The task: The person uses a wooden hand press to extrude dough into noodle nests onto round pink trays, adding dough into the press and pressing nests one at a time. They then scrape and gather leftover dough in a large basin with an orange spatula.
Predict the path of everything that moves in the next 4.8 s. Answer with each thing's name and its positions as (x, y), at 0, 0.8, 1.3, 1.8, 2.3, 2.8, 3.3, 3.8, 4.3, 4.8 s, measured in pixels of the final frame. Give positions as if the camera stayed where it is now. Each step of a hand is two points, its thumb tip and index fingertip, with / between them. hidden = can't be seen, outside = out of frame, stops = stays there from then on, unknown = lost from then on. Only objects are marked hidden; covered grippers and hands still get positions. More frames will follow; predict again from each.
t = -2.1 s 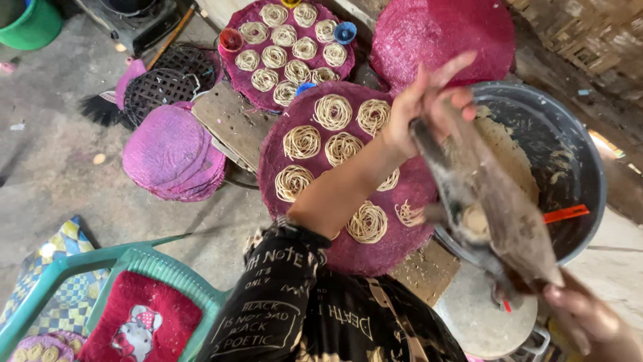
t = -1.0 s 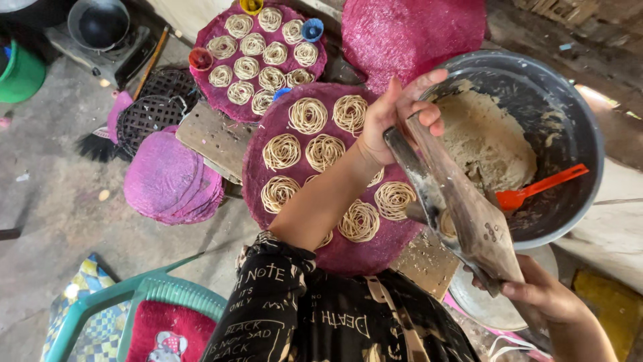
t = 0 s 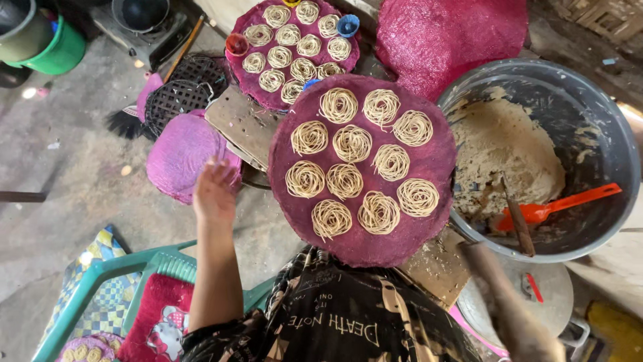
wooden hand press: (507, 307) (445, 272) (422, 263) stops
round pink tray of noodle nests: (362, 171) (362, 171) (356, 171) (321, 160) (313, 153) (337, 150) (334, 140) stops
small pink plastic cup: hidden hidden hidden hidden hidden (428, 244) (332, 192) (276, 178) (306, 179) (257, 174)
small dark olive plastic cup: hidden hidden hidden hidden hidden (451, 247) (374, 179) (304, 163) (351, 165) (417, 197)
small bright green plastic cup: hidden hidden hidden hidden hidden (443, 246) (357, 182) (276, 168) (333, 168) (409, 196)
small pale green plastic cup: hidden hidden hidden hidden hidden hidden (364, 182) (312, 169) (354, 173) (411, 198)
left hand: (205, 165)/(217, 155) (258, 181)/(272, 174) (266, 158)/(280, 151) (237, 132)/(258, 125) (229, 132)/(251, 122) (239, 143)/(255, 132) (334, 230)/(339, 156) (322, 205)/(309, 132) (335, 207)/(331, 152) (282, 206)/(261, 154)
right hand: (471, 280)/(475, 240) (443, 299)/(468, 263) (427, 244)/(422, 231) (410, 250)/(415, 238) (394, 209)/(408, 190) (420, 253)/(447, 248) (364, 203)/(384, 178) (325, 185)/(332, 102) (346, 195)/(347, 136) (408, 217)/(419, 181)

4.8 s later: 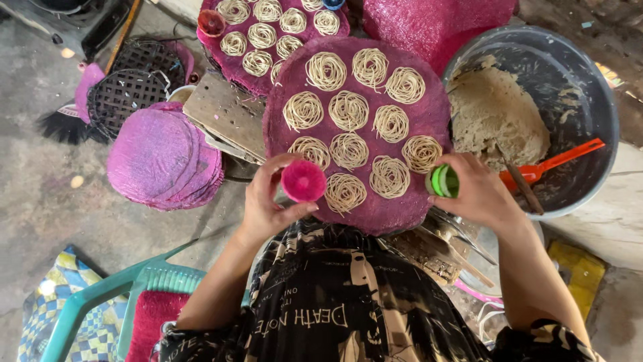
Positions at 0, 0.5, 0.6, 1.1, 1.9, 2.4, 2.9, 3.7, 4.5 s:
round pink tray of noodle nests: (357, 136) (357, 136) (357, 136) (357, 136) (357, 136) (357, 136) (357, 136) (354, 136) (339, 67)
small pink plastic cup: (302, 181) (312, 194) (312, 195) (311, 186) (311, 186) (311, 186) (311, 186) (311, 186) (281, 145)
small dark olive plastic cup: (451, 181) (447, 183) (448, 182) (436, 175) (436, 175) (436, 175) (436, 175) (436, 175) (450, 80)
small bright green plastic cup: (442, 181) (439, 183) (440, 182) (469, 163) (404, 33) (396, 41) (396, 41) (396, 41) outside
small pale green plastic cup: (433, 181) (432, 182) (433, 183) (458, 164) (398, 40) (346, 28) (295, 62) (293, 71) (238, 16)
left hand: (318, 208)/(290, 157) (324, 216)/(299, 175) (325, 219)/(300, 175) (324, 215)/(288, 169) (263, 207)/(216, 181) (256, 174)/(241, 154) (278, 135)/(288, 128) (274, 137)/(286, 134) (239, 101)/(253, 92)
right hand: (434, 200)/(441, 163) (428, 205)/(436, 166) (430, 205)/(436, 164) (445, 180)/(455, 141) (391, 58)/(410, 25) (330, 59)/(348, 14) (280, 86)/(293, 29) (511, 103)/(516, 78) (574, 192)/(565, 186)

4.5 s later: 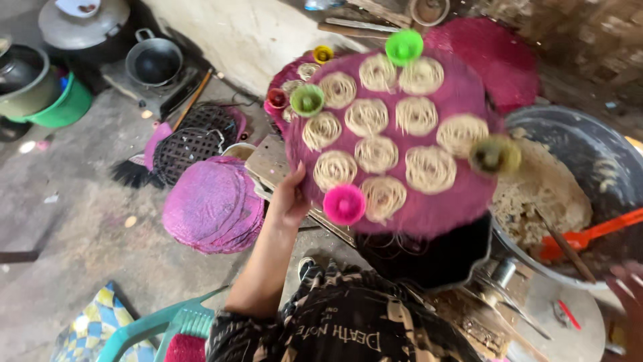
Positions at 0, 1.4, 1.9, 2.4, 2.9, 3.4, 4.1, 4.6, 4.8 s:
round pink tray of noodle nests: (392, 141) (322, 90) (324, 90) (324, 93) (331, 97) stops
small pink plastic cup: (345, 204) (341, 125) (342, 127) (340, 131) (346, 136) stops
small dark olive plastic cup: (494, 156) (375, 67) (376, 69) (377, 72) (386, 79) stops
small bright green plastic cup: (404, 47) (299, 43) (301, 44) (302, 46) (311, 53) stops
small pale green plastic cup: (307, 100) (278, 97) (278, 97) (277, 97) (283, 103) stops
black scalloped basin: (427, 246) (427, 246) (427, 246) (427, 246) (427, 246) (384, 217) (386, 210) stops
flat wooden stick: (566, 247) (566, 247) (566, 247) (566, 247) (566, 247) (544, 228) (628, 171) outside outside
left hand: (301, 164)/(313, 157) (304, 114)/(304, 111) (305, 118)/(304, 114) (304, 119)/(301, 116) (327, 169)/(328, 164) (330, 189)/(315, 156) (475, 190)/(477, 159) (453, 167)/(438, 152) (456, 167)/(441, 153)

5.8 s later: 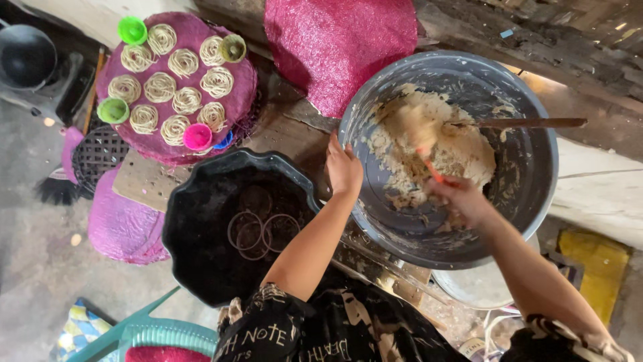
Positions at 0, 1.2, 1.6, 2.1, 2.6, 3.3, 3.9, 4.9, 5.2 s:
orange spatula: (432, 169) (402, 174) (450, 220) (392, 154) (435, 167) (375, 208) (379, 163) (389, 124) (422, 161)
lump of beige dough: (437, 146) (435, 145) (438, 147) (436, 146) (445, 145) (440, 150) (444, 150) (450, 153) (450, 152)
right hand: (428, 179)/(426, 185) (407, 189)/(413, 187) (455, 231)/(461, 222) (388, 157)/(396, 156) (439, 179)/(432, 177) (372, 205)/(372, 215) (378, 155)/(369, 169) (390, 103)/(379, 114) (418, 157)/(411, 167)

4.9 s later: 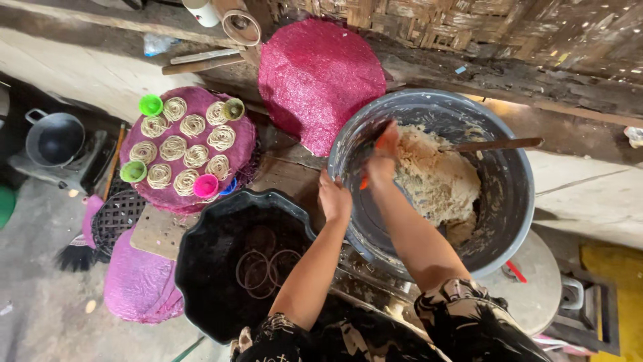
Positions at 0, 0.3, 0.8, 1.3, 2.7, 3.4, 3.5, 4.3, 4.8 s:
orange spatula: (378, 156) (413, 185) (378, 171) (378, 192) (451, 193) (481, 243) (477, 246) (467, 233) (475, 243)
right hand: (375, 138)/(367, 148) (408, 181)/(403, 191) (375, 183)/(378, 186) (382, 191)/(375, 199) (457, 196)/(456, 205) (495, 235)/(496, 234) (491, 238)/(493, 238) (476, 244)/(475, 239) (494, 248)/(487, 247)

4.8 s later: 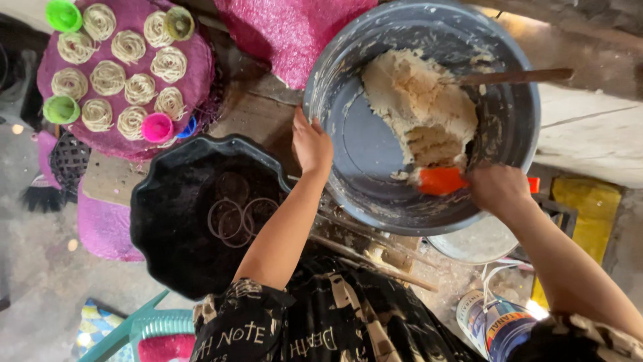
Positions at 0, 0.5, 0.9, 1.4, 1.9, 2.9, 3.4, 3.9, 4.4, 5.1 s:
orange spatula: (458, 180) (457, 179) (433, 166) (464, 131) (445, 162) (460, 137) (430, 134) (406, 120) (427, 170) (506, 173)
right hand: (476, 186)/(470, 184) (467, 189)/(466, 187) (436, 173)/(440, 172) (487, 145)/(485, 147) (460, 174)/(461, 176) (473, 144)/(477, 146) (456, 148)/(452, 144) (419, 125)/(424, 128) (439, 182)/(437, 174) (529, 177)/(526, 177)

